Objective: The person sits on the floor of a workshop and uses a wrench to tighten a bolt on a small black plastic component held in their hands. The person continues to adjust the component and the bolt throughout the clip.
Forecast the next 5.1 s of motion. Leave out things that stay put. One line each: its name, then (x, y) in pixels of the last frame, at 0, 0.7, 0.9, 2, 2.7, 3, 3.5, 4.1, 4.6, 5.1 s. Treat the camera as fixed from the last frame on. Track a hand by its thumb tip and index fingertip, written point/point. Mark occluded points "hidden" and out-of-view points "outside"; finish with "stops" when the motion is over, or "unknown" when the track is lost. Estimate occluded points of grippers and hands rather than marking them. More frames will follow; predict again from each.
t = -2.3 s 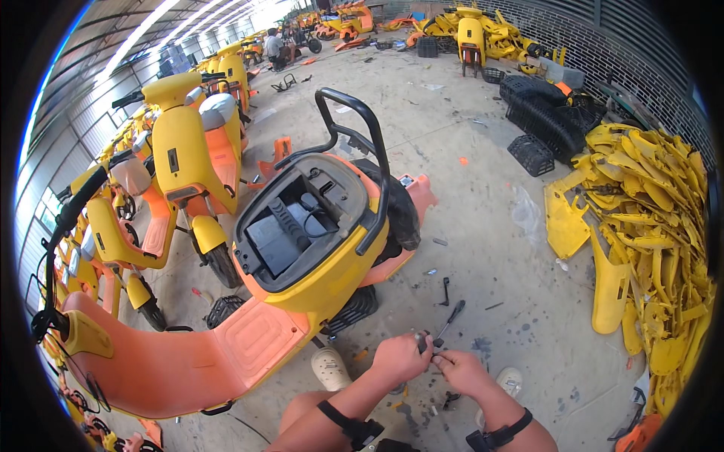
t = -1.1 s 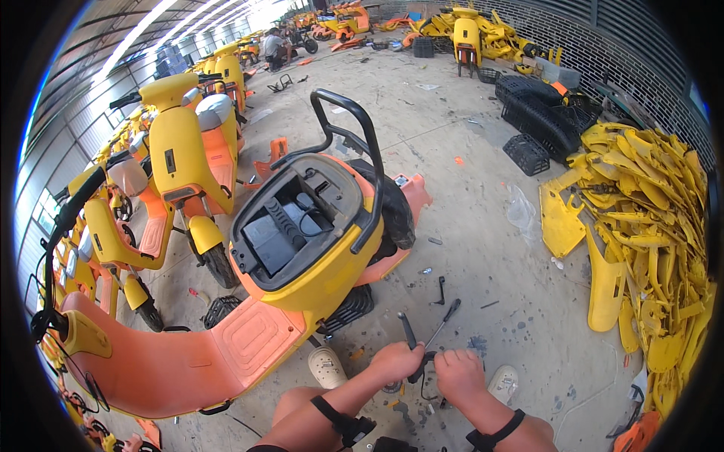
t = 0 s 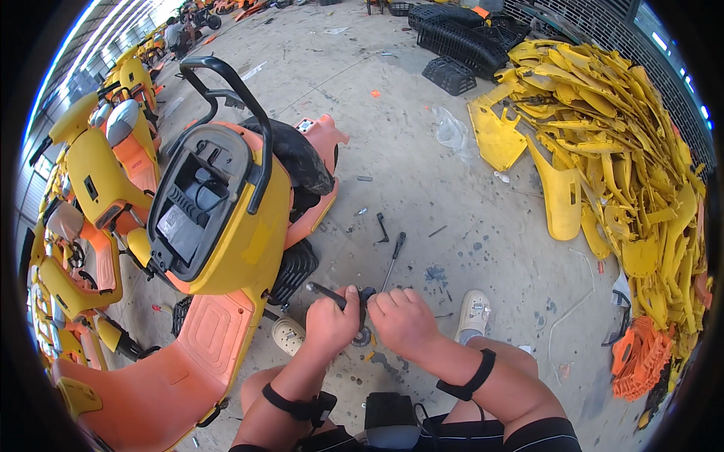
black brake lever assembly: (354, 301) (354, 300) (353, 298) (367, 284) (356, 273) (360, 273) (355, 274) (358, 275) (358, 279) (363, 281)
left hand: (354, 290)/(351, 304) (369, 299)/(345, 279) (370, 298)/(346, 277) (373, 297)/(358, 270) (371, 281)/(370, 276) (376, 282)/(376, 278) (369, 284)/(367, 274) (371, 285)/(368, 272) (370, 290)/(357, 269) (373, 301)/(356, 265)
right hand: (384, 316)/(377, 309) (369, 296)/(365, 301) (369, 296)/(364, 304) (383, 291)/(379, 288) (383, 278)/(379, 274) (384, 278)/(381, 272) (379, 283)/(380, 273) unknown

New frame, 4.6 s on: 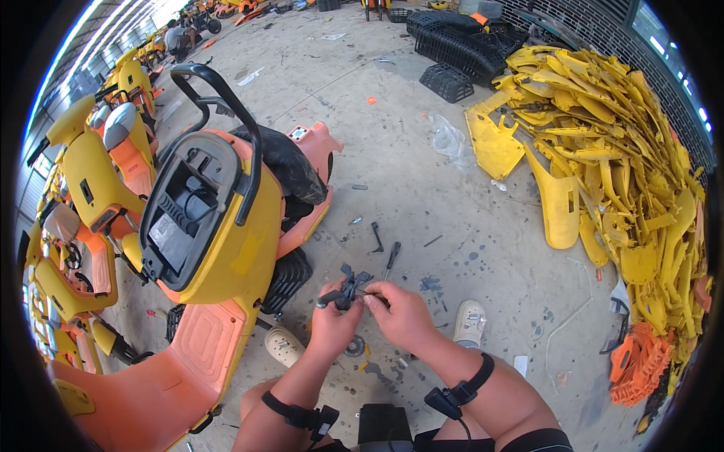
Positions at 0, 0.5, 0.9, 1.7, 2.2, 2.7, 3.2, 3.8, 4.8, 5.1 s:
black brake lever assembly: (348, 290) (354, 293) (355, 295) (354, 296) (366, 300) (366, 296) (374, 293) (372, 295) (358, 288) (359, 286)
left hand: (361, 302)/(348, 280) (364, 313)/(347, 277) (371, 316)/(345, 281) (375, 316)/(345, 288) (386, 330)/(363, 298) (386, 321)/(352, 282) (390, 321)/(359, 272) (385, 323)/(381, 286) (378, 308)/(362, 272) (379, 306)/(365, 270)
right hand: (369, 299)/(370, 291) (369, 301)/(369, 296) (366, 305)/(366, 301) (368, 297)/(372, 295) (373, 287)/(364, 287) (379, 282)/(368, 286) (381, 282)/(370, 289) (384, 286)/(372, 287) (375, 291)/(366, 304) (375, 291)/(368, 305)

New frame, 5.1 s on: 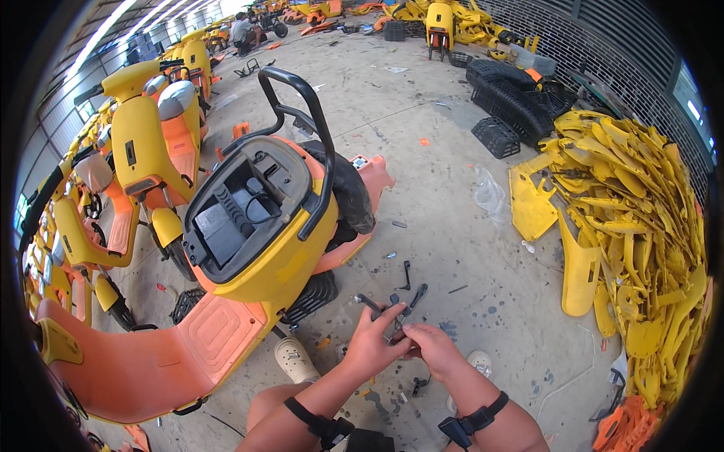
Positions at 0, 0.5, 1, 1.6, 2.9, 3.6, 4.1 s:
left hand: (407, 340)/(402, 305) (409, 338)/(405, 304) (406, 343)/(401, 306) (400, 346)/(398, 310) (393, 344)/(396, 322) (400, 331)/(376, 299) (394, 330)/(391, 302)

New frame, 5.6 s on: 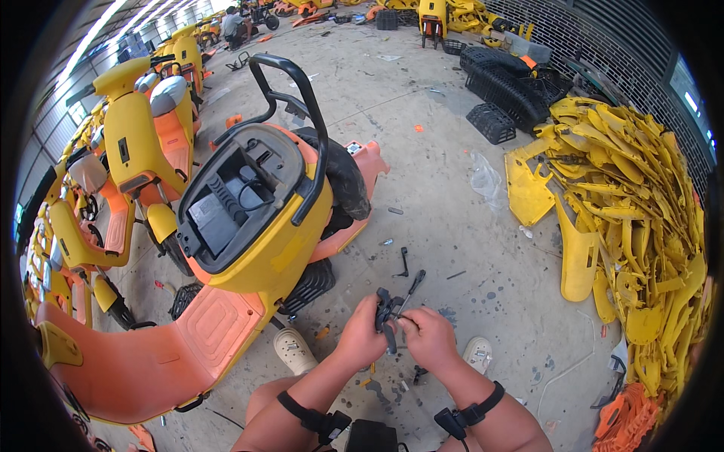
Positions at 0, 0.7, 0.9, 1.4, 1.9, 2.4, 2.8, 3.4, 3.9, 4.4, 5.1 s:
right hand: (402, 322)/(404, 318) (397, 324)/(397, 316) (400, 323)/(398, 313) (403, 322)/(403, 318) (403, 321)/(404, 317) (400, 320)/(400, 314) (400, 322)/(394, 328) (401, 324)/(402, 319) (398, 326)/(398, 328) (400, 321)/(401, 316) (402, 321)/(404, 320)

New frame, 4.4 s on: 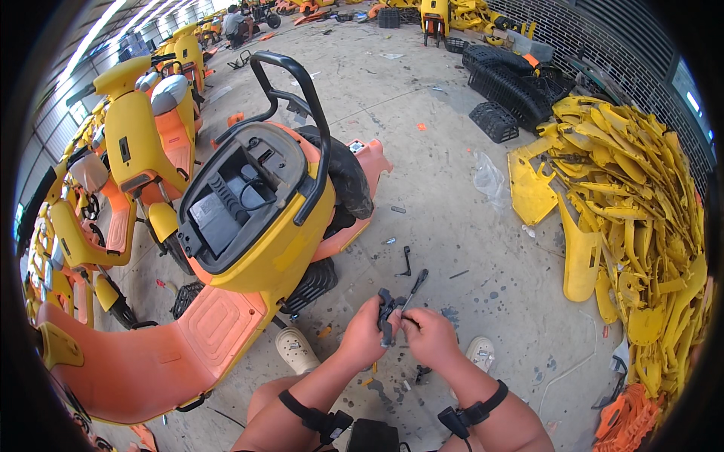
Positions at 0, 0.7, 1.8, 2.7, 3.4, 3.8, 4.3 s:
left hand: (400, 314)/(385, 310) (403, 313)/(388, 309) (397, 319)/(383, 306) (397, 316)/(382, 309) (400, 311)/(385, 301) (399, 313)/(383, 305) (383, 313)/(370, 310)
right hand: (404, 322)/(405, 317) (407, 321)/(408, 320) (400, 322)/(405, 322) (399, 323)/(407, 324) (404, 319)/(407, 317) (404, 321)/(408, 321) (387, 323)/(390, 320)

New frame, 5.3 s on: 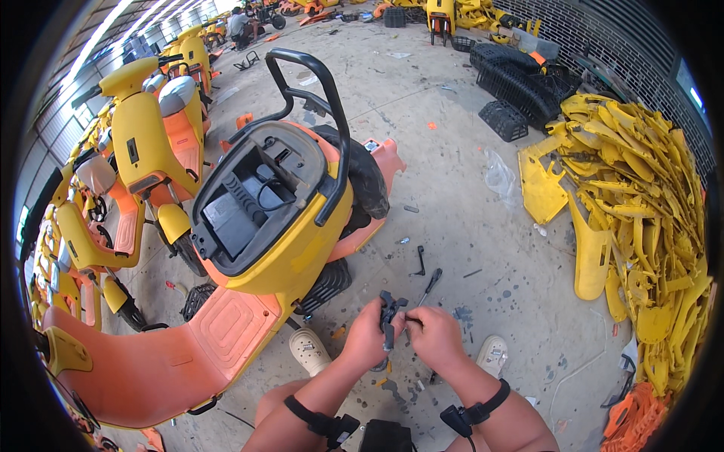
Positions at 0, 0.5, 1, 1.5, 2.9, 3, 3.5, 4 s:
black brake lever assembly: (389, 313) (417, 306) (414, 318) (411, 316) (418, 310) stops
left hand: (400, 317)/(388, 308) (429, 311)/(421, 304) (431, 320)/(425, 306) (429, 316)/(417, 303) (433, 310)/(429, 310) (433, 310)/(430, 309) (430, 308)/(435, 316) (430, 306)/(434, 309)
right hand: (409, 321)/(410, 318) (431, 325)/(434, 314) (442, 322)/(428, 329) (440, 318)/(435, 330) (444, 314)/(436, 330) (445, 314)/(437, 330) (438, 324)/(442, 330) (438, 322)/(441, 322)

